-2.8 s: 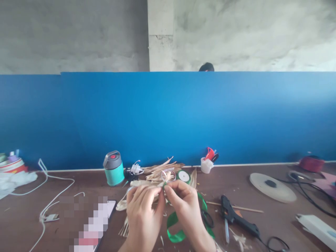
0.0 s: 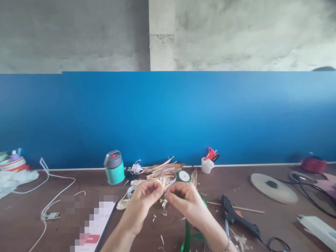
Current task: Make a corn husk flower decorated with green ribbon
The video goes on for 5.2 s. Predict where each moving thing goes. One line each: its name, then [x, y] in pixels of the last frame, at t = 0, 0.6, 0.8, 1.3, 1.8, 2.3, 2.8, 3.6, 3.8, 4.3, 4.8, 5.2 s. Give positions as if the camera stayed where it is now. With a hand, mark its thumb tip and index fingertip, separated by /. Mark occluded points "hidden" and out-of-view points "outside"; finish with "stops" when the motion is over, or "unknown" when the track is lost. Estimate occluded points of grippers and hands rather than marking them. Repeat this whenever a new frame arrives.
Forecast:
green satin ribbon: [188, 235] [179, 228] [179, 227] [180, 238] [178, 227] [187, 238] [184, 238] [183, 236] [186, 239] [188, 239] [181, 233] [178, 230]
left hand: [165, 186]/[162, 197] [163, 185]/[161, 193] [163, 185]/[161, 195] [164, 184]/[160, 193] [162, 184]/[160, 193] [165, 187]/[161, 197] [164, 186]/[161, 195] [165, 188]/[160, 197] [165, 187]/[160, 197] [165, 186]/[162, 196] [164, 186]/[160, 194] [164, 182]/[165, 187]
right hand: [164, 193]/[165, 200] [165, 194]/[164, 194] [168, 197]/[166, 198] [170, 193]/[169, 201] [166, 192]/[166, 200] [171, 196]/[170, 204] [166, 193]/[167, 202] [168, 198]/[166, 199] [167, 196]/[167, 201] [164, 191]/[168, 201] [163, 189]/[164, 201] [164, 187]/[166, 195]

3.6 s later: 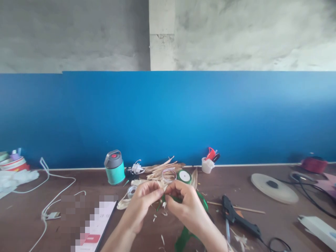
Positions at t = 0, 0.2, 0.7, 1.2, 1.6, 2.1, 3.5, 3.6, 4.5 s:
corn husk flower sprig: [163, 193] [163, 193] [163, 192] [163, 190] [164, 188] [166, 184] [164, 192] stops
green satin ribbon: [184, 237] [187, 239] [189, 239] [182, 233] [179, 231] [181, 229] [189, 240] [190, 240] [187, 235]
left hand: [165, 188]/[160, 197] [165, 187]/[160, 197] [165, 186]/[162, 196] [164, 186]/[160, 194] [164, 182]/[166, 187] [168, 188]/[164, 197] [166, 186]/[163, 195] [167, 187]/[163, 197] [164, 187]/[162, 199]
right hand: [168, 198]/[166, 199] [167, 196]/[167, 201] [165, 191]/[168, 201] [163, 189]/[165, 201] [164, 187]/[167, 195] [166, 187]/[167, 191] [168, 193]/[169, 202] [168, 195]/[167, 202] [162, 194]/[164, 200]

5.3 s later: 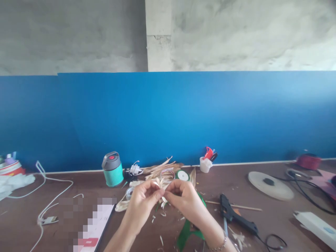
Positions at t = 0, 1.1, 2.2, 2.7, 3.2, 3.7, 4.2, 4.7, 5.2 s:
green satin ribbon: [185, 233] [192, 234] [187, 233] [184, 230] [178, 222] [172, 221] [167, 222] [166, 221] [166, 218]
left hand: [166, 188]/[160, 196] [166, 190]/[161, 194] [167, 188]/[162, 192] [166, 190]/[160, 194] [166, 193]/[158, 187] [163, 201]/[160, 182] [168, 196]/[161, 183] [164, 186]/[161, 187] [162, 188]/[161, 182]
right hand: [163, 193]/[167, 198] [166, 190]/[169, 199] [169, 194]/[167, 199] [164, 197]/[169, 202] [174, 194]/[166, 179] [170, 197]/[163, 201] [170, 191]/[166, 196] [170, 185]/[164, 186] [168, 186]/[164, 190]

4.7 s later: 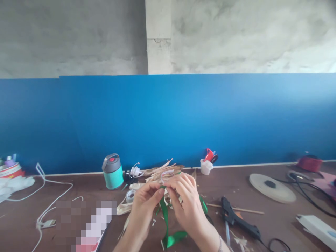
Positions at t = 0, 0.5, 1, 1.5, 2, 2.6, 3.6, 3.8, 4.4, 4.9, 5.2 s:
corn husk flower sprig: [165, 190] [165, 192] [165, 195] [167, 195] [160, 200] [161, 206] [161, 201] [163, 202] [165, 197] [166, 200] [164, 200]
green satin ribbon: [166, 224] [167, 222] [166, 223] [165, 227] [164, 223] [168, 231] [160, 229] [161, 232] [168, 232] [167, 228] [169, 227]
left hand: [165, 189]/[162, 189] [163, 190]/[162, 185] [164, 196]/[165, 197] [165, 190]/[163, 195] [158, 200]/[154, 200] [160, 202]/[163, 207] [159, 196]/[158, 202] [159, 194]/[158, 203] [162, 192]/[162, 195] [161, 197]/[160, 201] [162, 200]/[161, 201]
right hand: [171, 187]/[164, 188] [169, 189]/[165, 192] [167, 193]/[166, 201] [170, 196]/[167, 196] [158, 204]/[156, 206] [161, 206]/[162, 217] [161, 204]/[161, 210] [162, 201]/[163, 212] [169, 193]/[166, 198] [167, 201]/[166, 204] [164, 200]/[165, 203]

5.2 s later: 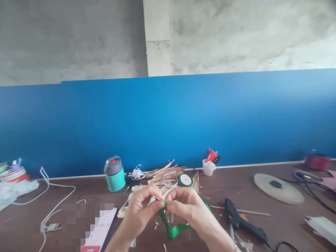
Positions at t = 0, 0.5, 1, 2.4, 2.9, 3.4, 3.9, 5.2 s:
corn husk flower sprig: [166, 203] [166, 204] [168, 201] [172, 199] [163, 186] [168, 194] [168, 194] [166, 193]
green satin ribbon: [171, 231] [171, 235] [174, 232] [174, 229] [176, 227] [187, 226] [188, 227] [190, 233]
left hand: [163, 203]/[162, 204] [162, 200]/[163, 205] [165, 193]/[165, 200] [166, 198]/[169, 201] [164, 186]/[162, 186] [169, 195]/[166, 197] [172, 197]/[169, 200] [171, 195]/[165, 199]
right hand: [165, 202]/[167, 205] [165, 204]/[165, 206] [171, 201]/[168, 200] [174, 200]/[170, 202] [169, 191]/[165, 186] [172, 198]/[168, 198] [176, 196]/[169, 196] [168, 195]/[168, 194]

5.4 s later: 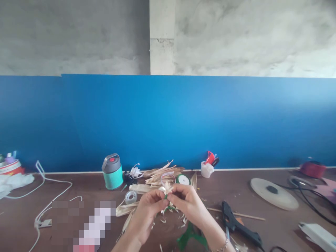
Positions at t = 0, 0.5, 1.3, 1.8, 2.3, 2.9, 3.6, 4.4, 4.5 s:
green satin ribbon: [187, 235] [184, 237] [186, 238] [183, 238] [185, 242] [177, 234] [181, 237] [194, 239] [194, 239]
left hand: [170, 200]/[165, 202] [167, 194]/[163, 197] [165, 193]/[162, 202] [163, 194]/[162, 202] [162, 193]/[159, 204] [160, 188]/[162, 192] [165, 196]/[161, 197] [167, 198]/[168, 203] [167, 199]/[168, 203]
right hand: [168, 195]/[168, 199] [169, 197]/[166, 200] [166, 202]/[165, 207] [161, 202]/[166, 209] [163, 200]/[165, 212] [164, 194]/[167, 203] [168, 198]/[165, 205] [169, 199]/[170, 207] [169, 199]/[171, 207]

